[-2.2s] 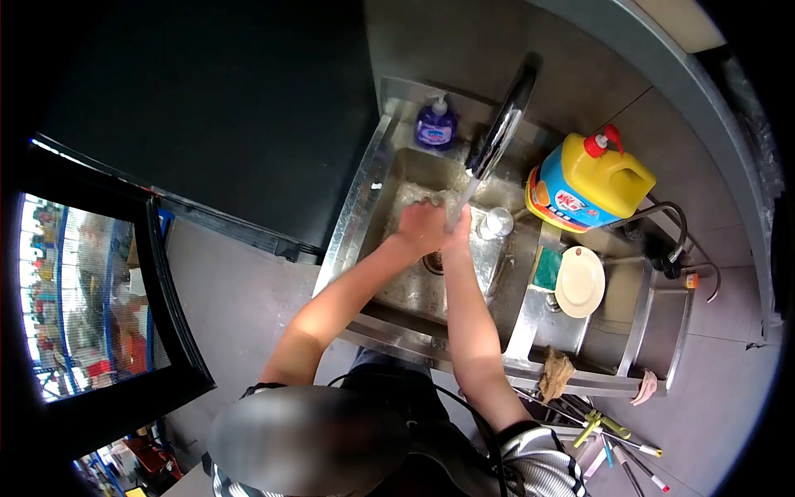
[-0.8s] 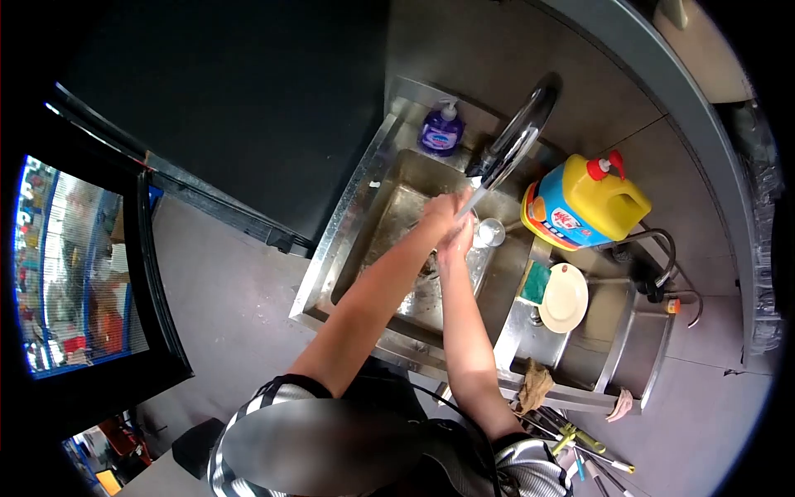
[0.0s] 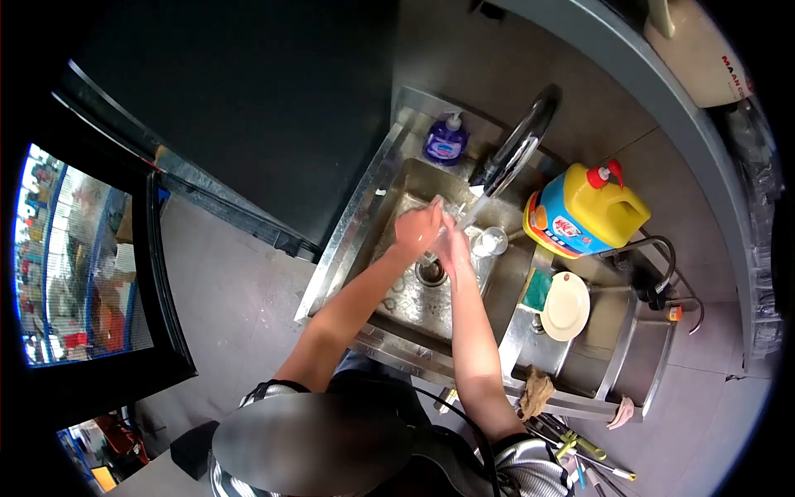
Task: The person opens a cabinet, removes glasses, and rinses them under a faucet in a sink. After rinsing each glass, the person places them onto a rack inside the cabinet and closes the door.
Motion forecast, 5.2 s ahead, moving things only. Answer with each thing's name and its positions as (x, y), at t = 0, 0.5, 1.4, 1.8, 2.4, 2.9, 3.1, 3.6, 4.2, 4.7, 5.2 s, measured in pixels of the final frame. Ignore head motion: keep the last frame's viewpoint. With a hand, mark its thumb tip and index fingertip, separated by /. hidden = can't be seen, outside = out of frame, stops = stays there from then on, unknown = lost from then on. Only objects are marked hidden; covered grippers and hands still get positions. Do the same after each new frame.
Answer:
tall clear drinking glass: (439, 224) (463, 238) (455, 239) (446, 243) (446, 226) (438, 253) (424, 250) (425, 232) (448, 230) (415, 205) (456, 238)
left hand: (441, 207)/(438, 199) (466, 239)/(474, 230) (468, 235)/(468, 248) (436, 228)/(440, 213) (432, 226)/(451, 225) (416, 247)/(430, 251) (402, 245)/(404, 251) (452, 232)/(428, 214) (464, 224)/(448, 193) (409, 196)/(419, 198) (441, 217)/(465, 225)
right hand: (444, 217)/(439, 216) (453, 254)/(473, 220) (438, 243)/(469, 221) (431, 254)/(460, 229) (425, 237)/(466, 214) (441, 249)/(469, 228) (443, 240)/(445, 235) (457, 220)/(420, 220) (473, 234)/(455, 225) (464, 216)/(459, 204) (503, 260)/(496, 258)

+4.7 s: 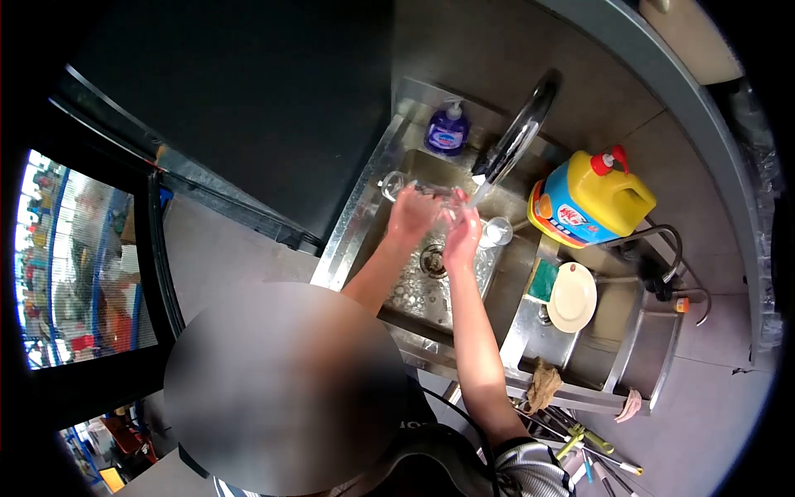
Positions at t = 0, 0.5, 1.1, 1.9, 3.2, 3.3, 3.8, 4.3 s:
tall clear drinking glass: (417, 195) (459, 229) (420, 216) (420, 252) (158, 88) (162, 85) (164, 89) hidden
left hand: (410, 186)/(420, 188) (444, 207)/(469, 214) (429, 212)/(424, 212) (419, 256)/(416, 240) (172, 91)/(152, 95) (176, 89)/(155, 92) (180, 96)/(160, 98) (149, 247)/(153, 239)
right hand: (467, 205)/(462, 193) (508, 250)/(501, 248) (515, 274)/(507, 273) (471, 268)/(444, 262) (470, 287)/(451, 283) (473, 292)/(455, 288) (466, 298)/(452, 294) (499, 302)/(494, 311)

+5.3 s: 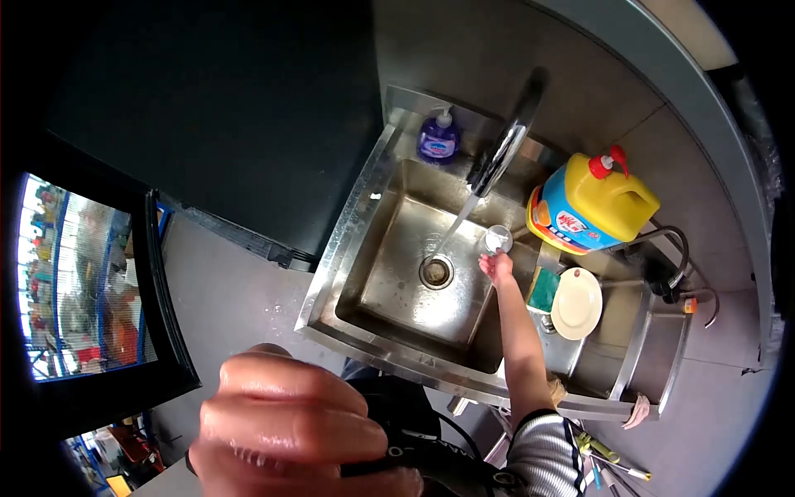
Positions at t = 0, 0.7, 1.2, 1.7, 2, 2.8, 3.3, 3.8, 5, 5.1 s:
tall clear drinking glass: (496, 242) (482, 251) (462, 241) (440, 227) (462, 236) (442, 225) (446, 246) (426, 238) (408, 258) (400, 259)
left hand: outside (341, 351)/(353, 346) (451, 263)/(453, 223) (432, 242)/(427, 221) (462, 216)/(457, 222) (429, 266)/(436, 235) (425, 228)/(428, 222) (409, 220)/(411, 214) (406, 278)/(408, 269) (396, 277)/(395, 276)
right hand: (499, 247)/(486, 253) (485, 263)/(482, 262) (476, 252)/(464, 252) (450, 220)/(435, 218) (486, 233)/(462, 220) (445, 220)/(434, 220) (446, 262)/(472, 239) (429, 252)/(445, 223) (437, 257)/(445, 248) (443, 260)/(445, 255)

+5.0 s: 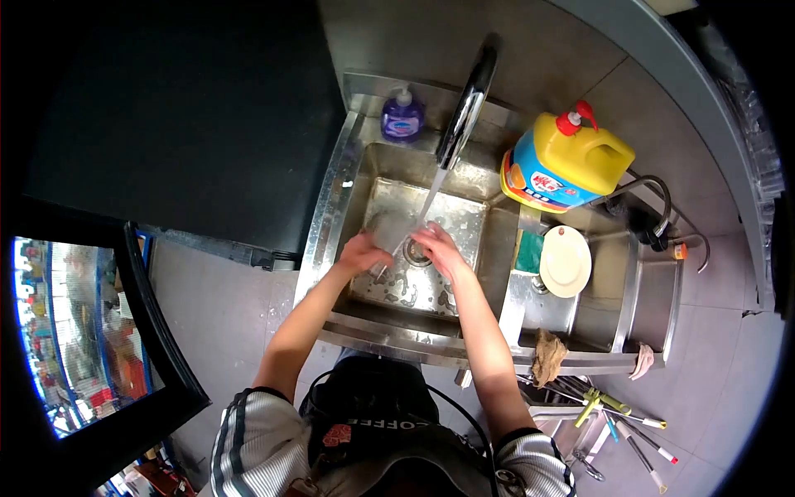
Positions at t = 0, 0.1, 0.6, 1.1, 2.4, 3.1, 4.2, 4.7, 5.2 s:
tall clear drinking glass: (388, 240) (380, 243) (407, 239) (434, 214) (408, 217) (426, 213) (414, 211) (454, 220) (433, 215)
left hand: (389, 260)/(390, 251) (379, 260)/(378, 260) (404, 262)/(390, 233) (451, 215)/(455, 216) (391, 198)/(412, 196) (391, 189)/(400, 190) (408, 201)/(429, 197) (448, 222)/(438, 223) (437, 230)/(431, 216)
right hand: (417, 235)/(423, 225) (423, 236)/(425, 231) (403, 231)/(405, 226) (422, 219)/(436, 190) (396, 235)/(431, 203) (406, 204)/(402, 201) (404, 224)/(432, 185) (482, 205)/(466, 211) (449, 204)/(431, 202)

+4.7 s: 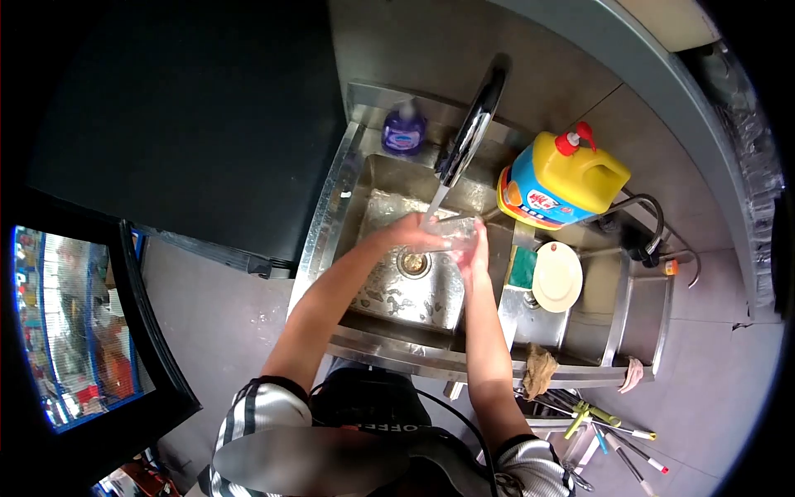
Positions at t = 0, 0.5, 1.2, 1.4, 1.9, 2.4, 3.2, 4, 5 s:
tall clear drinking glass: (451, 235) (430, 229) (415, 223) (402, 216) (450, 219) (407, 206) (448, 224) (403, 215) (434, 228)
left hand: (445, 236)/(435, 237) (434, 244)/(428, 230) (410, 247)/(410, 231) (400, 257)/(384, 219) (458, 210)/(448, 199) (395, 212)/(412, 226) (445, 209)/(443, 214) (411, 248)/(408, 215) (441, 228)/(443, 220)
right hand: (478, 220)/(463, 226) (446, 219)/(428, 216) (434, 207)/(416, 209) (409, 193)/(413, 200) (462, 204)/(456, 209) (418, 187)/(414, 189) (470, 219)/(443, 211) (406, 197)/(404, 200) (423, 240)/(449, 213)

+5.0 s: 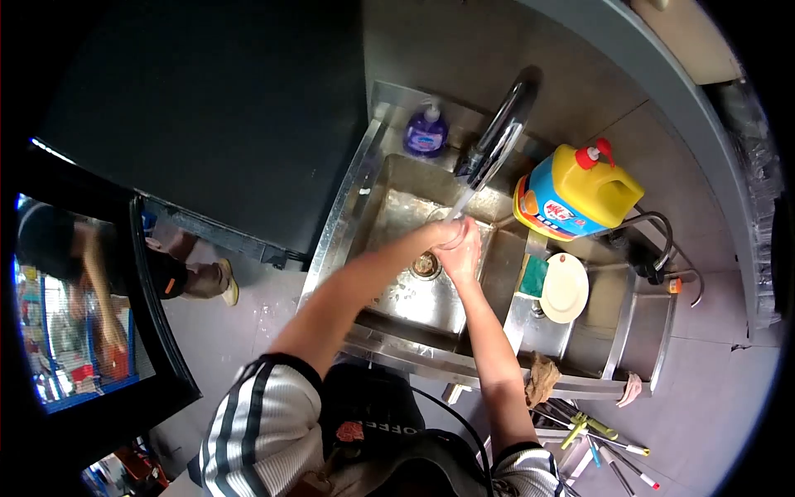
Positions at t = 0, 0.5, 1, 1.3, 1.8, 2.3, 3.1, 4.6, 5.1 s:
tall clear drinking glass: (450, 231) (441, 235) (427, 232) (444, 235) (422, 233) (391, 228) (443, 232) (438, 243) (440, 225)
left hand: (456, 232)/(458, 224) (443, 231)/(441, 235) (427, 234)/(440, 233) (427, 255)/(435, 261) (393, 233)/(413, 231) (390, 234)/(367, 214) (459, 216)/(453, 218) (395, 224)/(403, 223) (439, 228)/(437, 208)
right hand: (440, 242)/(468, 217) (419, 246)/(450, 226) (415, 242)/(447, 216) (430, 242)/(457, 223) (415, 244)/(431, 217) (431, 246)/(428, 238) (456, 220)/(443, 217) (418, 239)/(458, 226) (420, 233)/(458, 211)

